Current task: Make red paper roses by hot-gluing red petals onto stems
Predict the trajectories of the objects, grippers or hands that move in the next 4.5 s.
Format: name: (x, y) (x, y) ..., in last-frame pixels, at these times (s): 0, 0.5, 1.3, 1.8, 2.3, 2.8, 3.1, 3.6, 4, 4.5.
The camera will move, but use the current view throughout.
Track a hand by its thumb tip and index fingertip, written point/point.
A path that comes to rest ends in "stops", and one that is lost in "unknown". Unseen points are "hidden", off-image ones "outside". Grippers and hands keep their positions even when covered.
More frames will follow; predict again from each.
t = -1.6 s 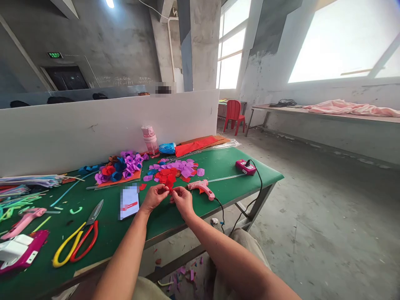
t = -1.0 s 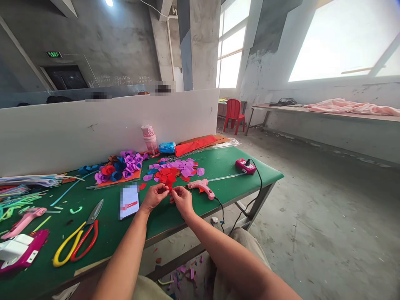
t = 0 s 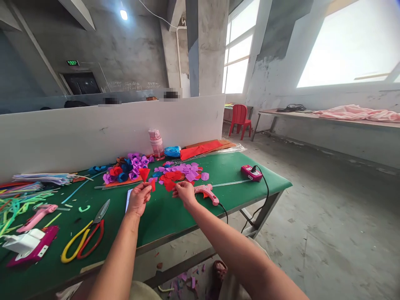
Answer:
pink hot glue gun: (206, 192) (206, 192) (206, 192) (205, 191) (207, 200) (194, 207) (192, 208) (189, 210) stops
red paper rose on a stem: (144, 174) (157, 189) (173, 193) stops
red paper petal: (152, 184) (166, 193) (177, 215) stops
left hand: (152, 186)/(151, 186) (167, 199)/(166, 198) (177, 208)/(174, 210) stops
right hand: (175, 185)/(175, 186) (171, 192)/(170, 197) (202, 202)/(202, 203) (209, 197)/(214, 198) (212, 204)/(208, 209) (198, 215)/(198, 218) (195, 215)/(193, 212) (193, 217)/(190, 210) stops

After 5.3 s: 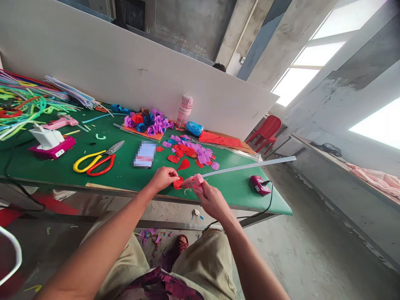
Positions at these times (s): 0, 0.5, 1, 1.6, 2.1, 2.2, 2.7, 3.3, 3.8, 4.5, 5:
pink hot glue gun: (194, 182) (195, 181) (197, 181) (203, 182) (197, 184) (198, 183) (204, 181) (215, 179) stops
red paper rose on a stem: (184, 165) (185, 165) (185, 165) (184, 165) (184, 165) (184, 165) (184, 165) (180, 160) (180, 173) (178, 182) (165, 188)
red paper petal: (178, 182) (178, 183) (179, 183) (179, 183) (178, 183) (179, 183) (180, 181) (178, 179) (180, 198) (190, 197) (230, 179)
left hand: (180, 178)/(177, 181) (180, 178)/(177, 180) (180, 178)/(177, 180) (180, 178)/(177, 180) (180, 178)/(177, 180) (180, 178)/(177, 180) (180, 178)/(177, 180) (179, 174)/(175, 175) (181, 192)/(175, 192) (175, 196)/(173, 198) (165, 197)/(164, 196)
right hand: (196, 189)/(196, 190) (197, 188)/(197, 189) (198, 188)/(199, 190) (203, 188)/(202, 191) (198, 190)/(197, 188) (200, 190)/(198, 187) (204, 187)/(204, 190) (215, 179)/(212, 186) (204, 185)/(202, 188) (196, 198)/(191, 203) (238, 182)/(229, 181)

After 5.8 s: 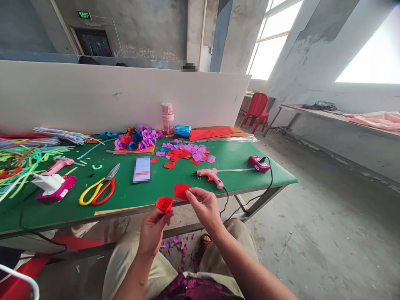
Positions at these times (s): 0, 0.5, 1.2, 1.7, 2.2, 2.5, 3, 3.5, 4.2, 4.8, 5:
red paper rose on a stem: (164, 204) (172, 201) (173, 200) (175, 199) (176, 199) (177, 200) (177, 200) (178, 200) (178, 199) (179, 196) (180, 196)
red paper petal: (181, 192) (181, 196) (181, 195) (182, 198) (181, 200) (182, 200) (182, 199) (182, 199) (182, 198) (183, 195) (184, 196)
left hand: (172, 213)/(171, 212) (180, 216)/(178, 217) (181, 214)/(178, 217) (181, 213)/(179, 214) (182, 213)/(180, 215) (182, 213)/(179, 214) (181, 212)/(179, 214) (180, 213)/(179, 215) (180, 213)/(180, 213) (182, 210)/(181, 213) (183, 209)/(183, 211)
right hand: (187, 192)/(181, 196) (185, 195)/(179, 199) (185, 194)/(179, 200) (184, 196)/(178, 203) (184, 197)/(177, 204) (184, 197)/(177, 205) (185, 199)/(177, 204) (184, 198)/(177, 201) (184, 199)/(178, 201) (181, 205)/(177, 196) (180, 209)/(178, 197)

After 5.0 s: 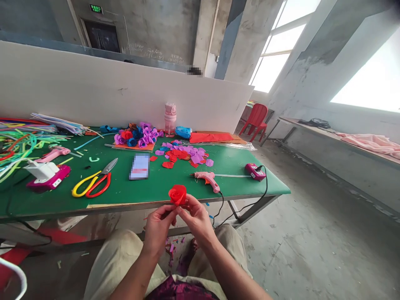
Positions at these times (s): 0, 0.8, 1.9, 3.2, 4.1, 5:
red paper rose on a stem: (177, 195) (178, 197) (175, 199) (170, 199) (176, 201) (183, 202)
red paper petal: (181, 195) (181, 196) (178, 199) (173, 199) (179, 201) (185, 202)
left hand: (180, 208)/(179, 211) (176, 203)/(179, 199) (175, 205)/(174, 203) (173, 205)/(169, 200) (178, 211)/(173, 202) (178, 207)/(176, 202)
right hand: (177, 208)/(175, 196) (182, 206)/(181, 196) (179, 210)/(180, 201) (177, 214)/(175, 202) (180, 217)/(176, 216) (183, 222)/(181, 224)

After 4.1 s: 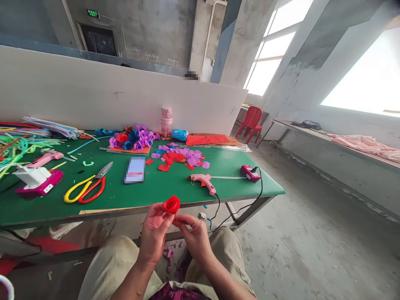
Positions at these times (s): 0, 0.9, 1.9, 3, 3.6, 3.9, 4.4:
pink hot glue gun: (203, 180) (203, 180) (203, 180) (202, 178) (191, 199) (185, 207) (183, 207)
red paper rose on a stem: (172, 205) (178, 206) (173, 201) (159, 194) (150, 198) stops
red paper petal: (174, 205) (181, 206) (175, 201) (162, 194) (152, 198) stops
left hand: (173, 215)/(168, 206) (173, 211)/(171, 206) (181, 216)/(181, 215) (164, 210)/(165, 208) (157, 212)/(158, 212) stops
right hand: (176, 221)/(172, 221) (178, 227)/(176, 228) (179, 220)/(177, 222) (206, 182)/(207, 184) (194, 209)/(184, 208) (190, 219)/(182, 215) (188, 220)/(183, 205)

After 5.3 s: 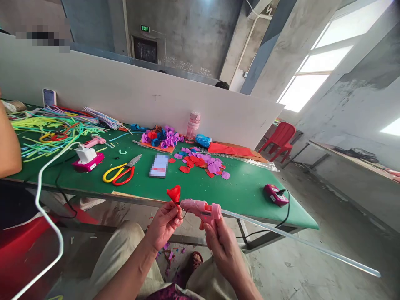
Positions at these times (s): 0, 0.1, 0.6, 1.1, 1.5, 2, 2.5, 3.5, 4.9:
pink hot glue gun: (202, 211) (202, 211) (203, 212) (203, 212) (203, 212) (202, 212) (208, 211) (214, 207) (235, 194)
right hand: (207, 226)/(203, 212) (206, 227)/(201, 216) (207, 227)/(202, 221) (208, 228)/(204, 214) (207, 227)/(203, 219) (207, 227)/(202, 219) (211, 226)/(207, 227) (217, 216)/(210, 218) (190, 204)/(188, 192)

